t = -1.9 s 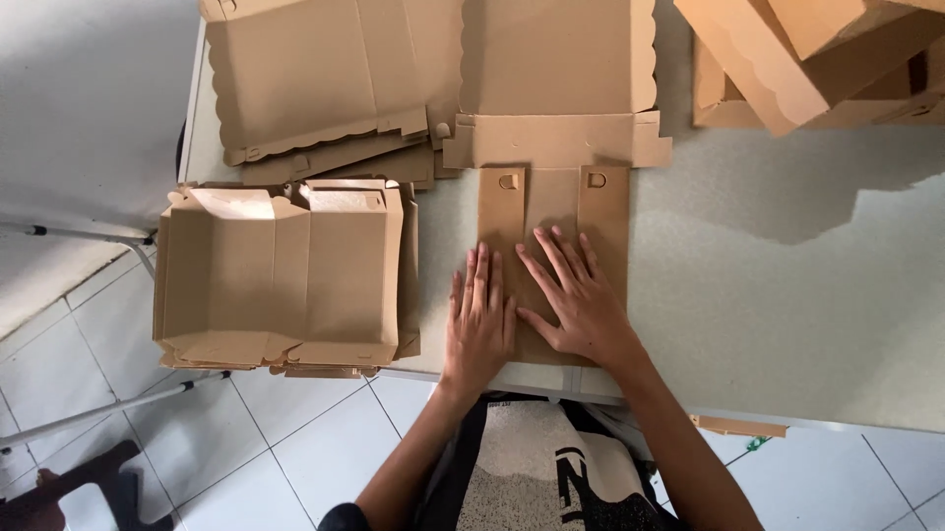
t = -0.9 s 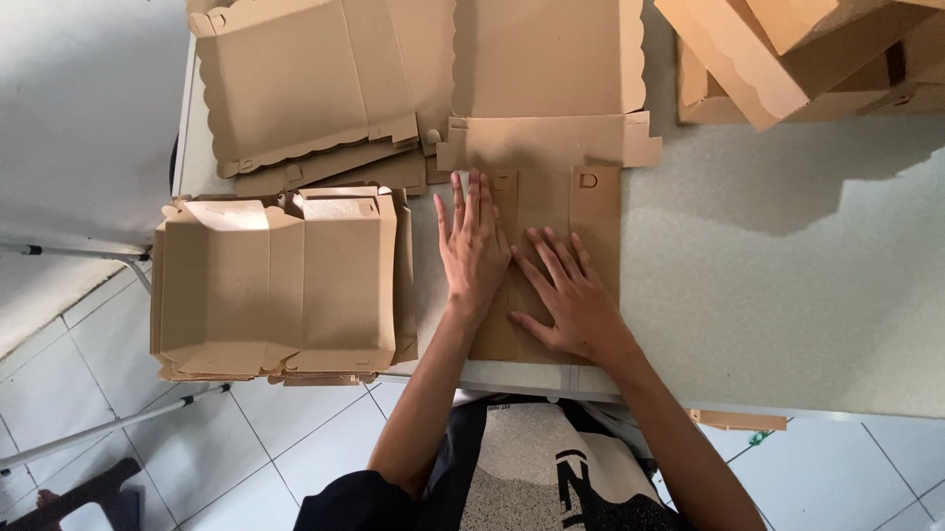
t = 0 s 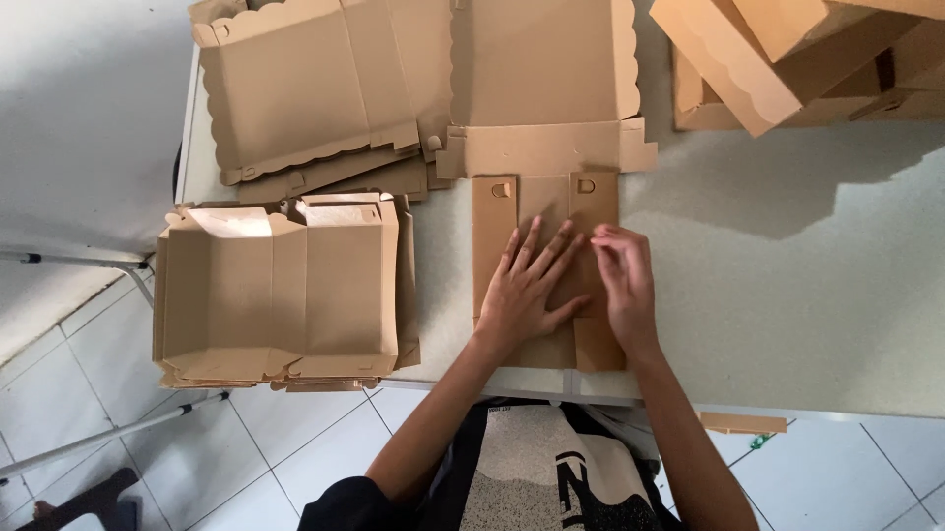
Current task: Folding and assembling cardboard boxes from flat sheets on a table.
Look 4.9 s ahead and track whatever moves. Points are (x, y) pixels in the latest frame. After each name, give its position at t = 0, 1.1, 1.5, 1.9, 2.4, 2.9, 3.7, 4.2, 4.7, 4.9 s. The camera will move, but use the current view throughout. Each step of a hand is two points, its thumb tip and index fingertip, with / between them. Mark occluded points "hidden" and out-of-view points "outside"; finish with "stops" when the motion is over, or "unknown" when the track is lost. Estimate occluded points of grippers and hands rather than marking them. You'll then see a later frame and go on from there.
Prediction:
scalloped brown cardboard box blank: (545, 181) (540, 182) (542, 180) (544, 181) (543, 181) (543, 181) (542, 180) (541, 181) (541, 195) (543, 207)
left hand: (591, 307)/(585, 235) (593, 297)/(575, 228) (597, 327)/(583, 236) (596, 322)/(584, 237) (594, 320)/(584, 235) (594, 319)/(582, 236) (541, 271)/(526, 224) (541, 270)/(527, 224) (521, 260)/(493, 225) (506, 259)/(457, 245)
right hand: (602, 255)/(597, 238) (593, 297)/(608, 253) (608, 270)/(608, 227) (599, 207)/(606, 168) (602, 235)/(611, 195) (607, 287)/(613, 248) (547, 266)/(568, 215) (544, 300)/(566, 244) (568, 256)/(578, 216) (594, 262)/(614, 234)

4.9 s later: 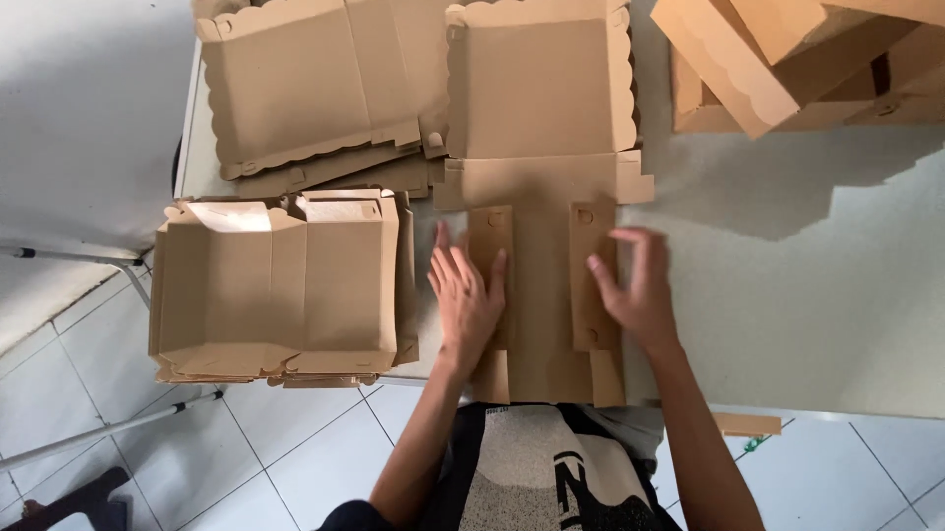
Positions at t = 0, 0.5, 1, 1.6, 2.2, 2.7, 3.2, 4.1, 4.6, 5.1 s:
scalloped brown cardboard box blank: (542, 207) (540, 201) (541, 197) (544, 197) (544, 197) (540, 196) (541, 197) (542, 198) (551, 231) (535, 230)
left hand: (504, 258)/(456, 243) (508, 224)/(494, 185) (508, 209)/(493, 182) (512, 199)/(499, 186) (515, 189)/(483, 160) (515, 190)/(482, 158) (500, 245)/(478, 212) (497, 224)/(483, 205) (510, 271)/(456, 225) (477, 260)/(477, 248)
right hand: (592, 261)/(612, 234) (588, 220)/(604, 175) (579, 201)/(594, 164) (558, 208)/(596, 157) (556, 200)/(594, 165) (565, 195)/(593, 168) (566, 196)/(592, 166) (568, 198)/(592, 164) (587, 255)/(592, 220) (612, 285)/(612, 243)

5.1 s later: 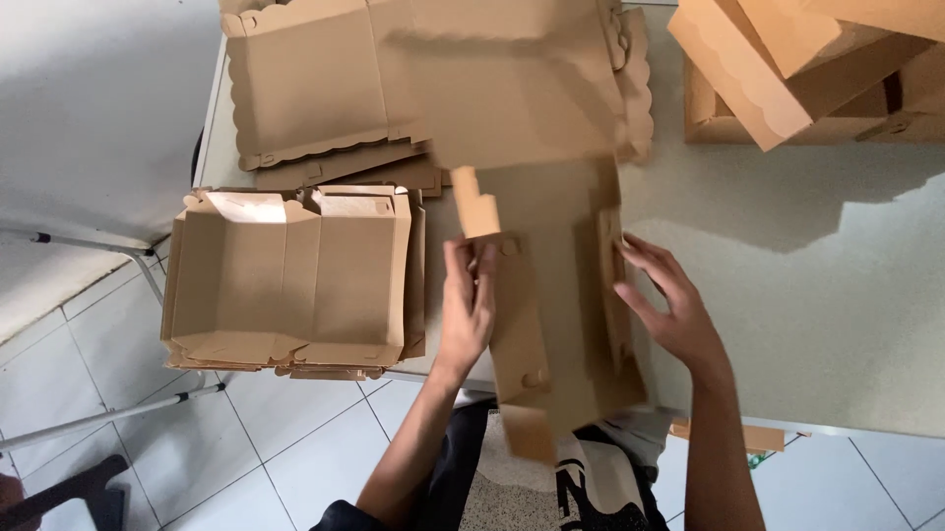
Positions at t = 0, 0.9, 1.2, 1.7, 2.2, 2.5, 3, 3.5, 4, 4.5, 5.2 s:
scalloped brown cardboard box blank: (543, 229) (541, 239) (588, 201) (605, 149) (536, 162) (542, 164) (539, 161) (540, 161) (537, 164) (540, 161) (553, 151)
left hand: (485, 257)/(486, 245) (541, 321)/(542, 344) (595, 445)/(577, 460) (464, 248)/(434, 218) (497, 258)/(463, 216) (514, 258)/(480, 211) (538, 257)/(501, 212) (537, 254)/(501, 209) (533, 252)/(503, 209) (499, 298)/(500, 208) (490, 302)/(485, 237)
right hand: (618, 285)/(619, 244) (572, 323)/(582, 285) (608, 277)/(613, 251) (689, 155)/(718, 177) (617, 234)/(616, 198) (659, 237)/(661, 203) (562, 240)/(602, 194) (587, 241)/(595, 193) (591, 250)/(601, 195) (595, 268)/(599, 202) (590, 306)/(608, 196)

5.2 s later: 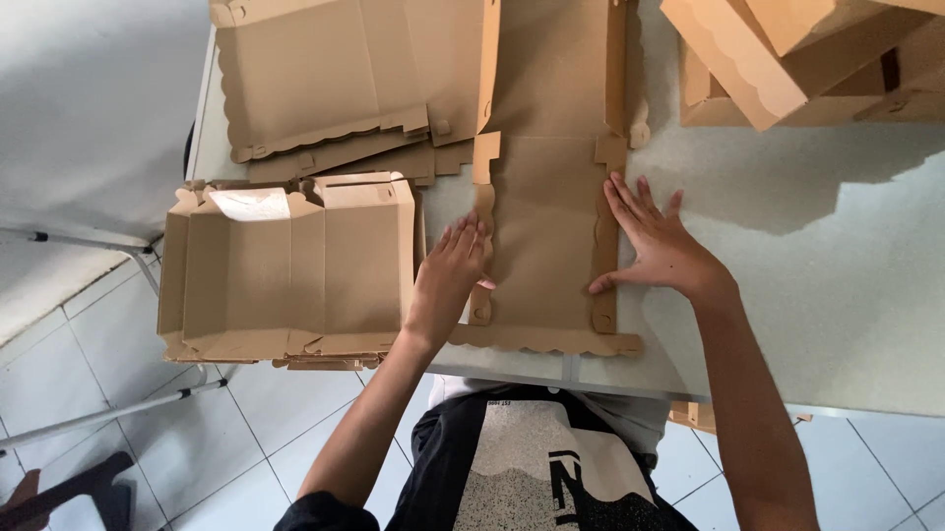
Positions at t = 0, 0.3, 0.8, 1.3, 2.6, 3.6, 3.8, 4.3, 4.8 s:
left hand: (489, 292)/(483, 227) (449, 305)/(451, 275) (435, 357)/(463, 329) (474, 341)/(483, 307) (482, 323)/(494, 244) (482, 343)/(496, 244) (484, 333)/(500, 246) (483, 345)/(500, 249) (486, 345)/(501, 247)
right hand: (589, 294)/(607, 183) (626, 292)/(613, 235) (636, 354)/(615, 300) (616, 329)/(608, 301) (610, 307)/(593, 242) (602, 320)/(594, 248) (607, 310)/(591, 247) (615, 308)/(590, 254) (609, 321)/(591, 256)

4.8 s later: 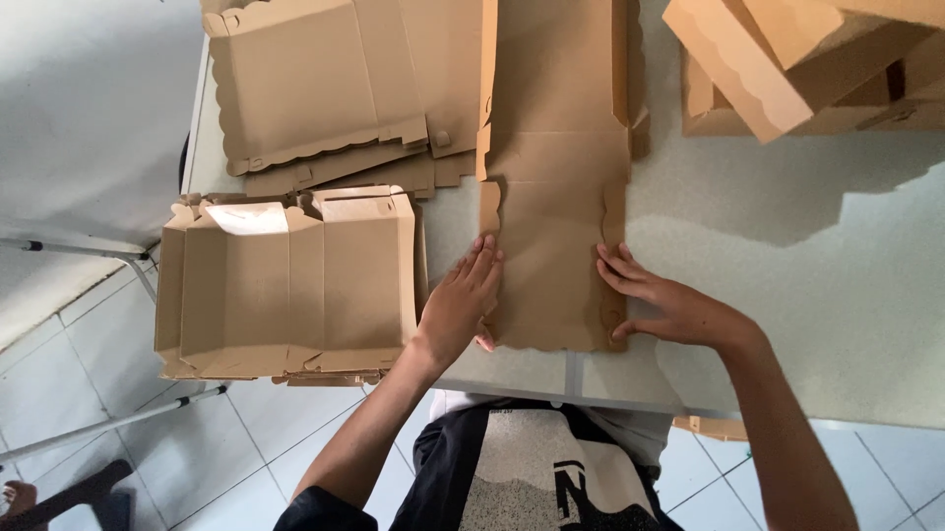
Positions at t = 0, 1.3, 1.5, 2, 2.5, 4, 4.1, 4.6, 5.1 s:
left hand: (485, 356)/(500, 258) (502, 350)/(501, 259) (512, 338)/(502, 260) (486, 382)/(495, 335) (466, 350)/(459, 333) (483, 328)/(474, 332) (487, 320)/(475, 323) (542, 304)/(543, 265) (507, 296)/(518, 255)
right hand: (610, 334)/(591, 268) (591, 353)/(591, 263) (589, 336)/(584, 268) (624, 363)/(616, 322) (618, 342)/(586, 322) (619, 336)/(624, 332) (612, 328)/(619, 322) (567, 304)/(567, 255) (578, 306)/(592, 223)

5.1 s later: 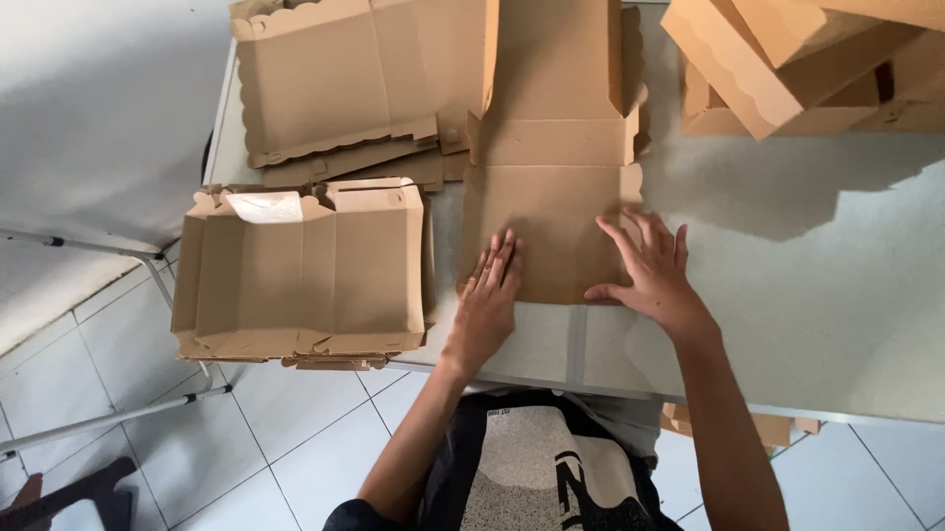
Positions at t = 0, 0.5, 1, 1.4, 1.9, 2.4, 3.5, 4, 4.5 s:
scalloped brown cardboard box blank: (552, 122) (554, 123) (553, 124) (552, 123) (552, 123) (559, 144) (557, 237) (552, 218) (572, 197)
left hand: (515, 287)/(526, 246) (576, 283)/(567, 237) (536, 280)/(526, 231) (533, 278)/(528, 232) (539, 282)/(531, 233) (497, 330)/(505, 329) (449, 325)/(481, 261) (484, 298)/(475, 264) (496, 283)/(467, 277)
right hand: (584, 296)/(598, 217) (576, 296)/(572, 219) (580, 292)/(573, 243) (577, 294)/(571, 243) (576, 295)/(568, 252) (623, 333)/(624, 334) (631, 287)/(630, 239) (621, 302)/(637, 284) (638, 278)/(659, 270)

